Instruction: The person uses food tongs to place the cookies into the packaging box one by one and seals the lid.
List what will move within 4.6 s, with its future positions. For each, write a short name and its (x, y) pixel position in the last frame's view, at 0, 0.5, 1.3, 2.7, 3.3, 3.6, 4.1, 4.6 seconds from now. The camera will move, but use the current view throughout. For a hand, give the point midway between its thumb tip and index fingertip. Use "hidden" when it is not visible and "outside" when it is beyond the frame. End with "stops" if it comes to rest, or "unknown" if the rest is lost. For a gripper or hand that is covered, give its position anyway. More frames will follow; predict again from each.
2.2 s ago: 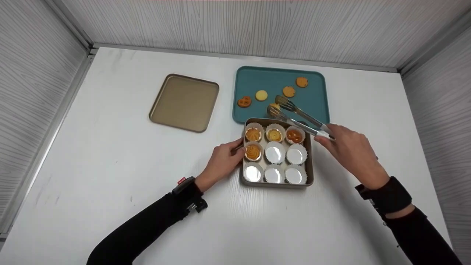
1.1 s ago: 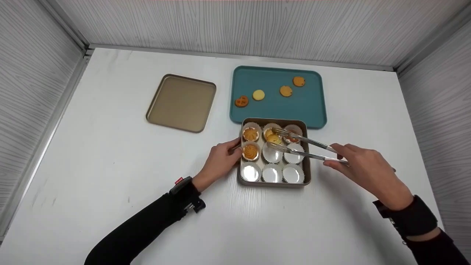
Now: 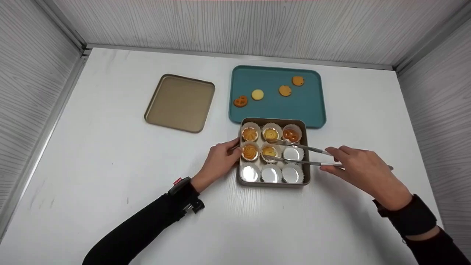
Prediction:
metal food tongs: (315, 157) (320, 141) (327, 104) (326, 99) (327, 99) (330, 101) (333, 110) (338, 121)
round orange cookie: (297, 80) (297, 80) (297, 80) (300, 80) (302, 81) (303, 81) (302, 88) (301, 99)
right hand: (322, 159) (326, 144) (332, 112) (327, 104) (327, 105) (331, 107) (336, 115) (342, 128)

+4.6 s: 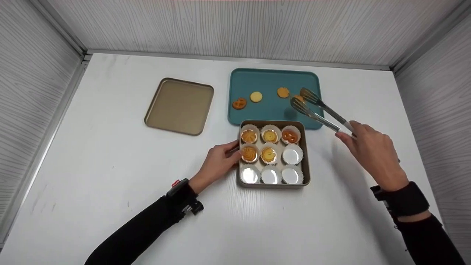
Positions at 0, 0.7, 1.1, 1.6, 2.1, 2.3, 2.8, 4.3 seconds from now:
metal food tongs: (336, 122) (351, 140) (350, 150) (348, 161) (341, 162) (341, 161) (341, 146) (317, 104)
round orange cookie: (299, 100) (302, 118) (299, 134) (295, 151) (291, 155) stops
right hand: (340, 128) (357, 146) (359, 156) (352, 160) (345, 162) (344, 162) (345, 148) (317, 107)

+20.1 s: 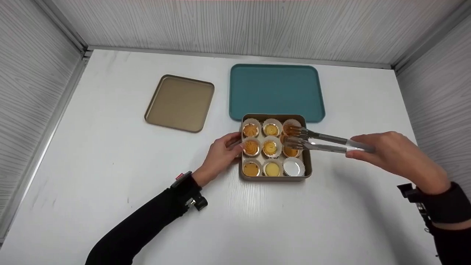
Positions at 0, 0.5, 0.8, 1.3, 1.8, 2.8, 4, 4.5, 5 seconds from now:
metal food tongs: (340, 145) (345, 158) (347, 163) (346, 165) (342, 164) (354, 120) (359, 125) stops
brown pretzel-shaped cookie: (290, 137) (293, 153) (294, 161) (294, 165) stops
left hand: (240, 135) (241, 136) (240, 136) (241, 136) (240, 135) (240, 136) (241, 136) (240, 136) (201, 107)
right hand: (346, 148) (354, 163) (352, 166) (352, 170) (345, 166) (351, 121) (358, 135) (357, 134) (343, 118)

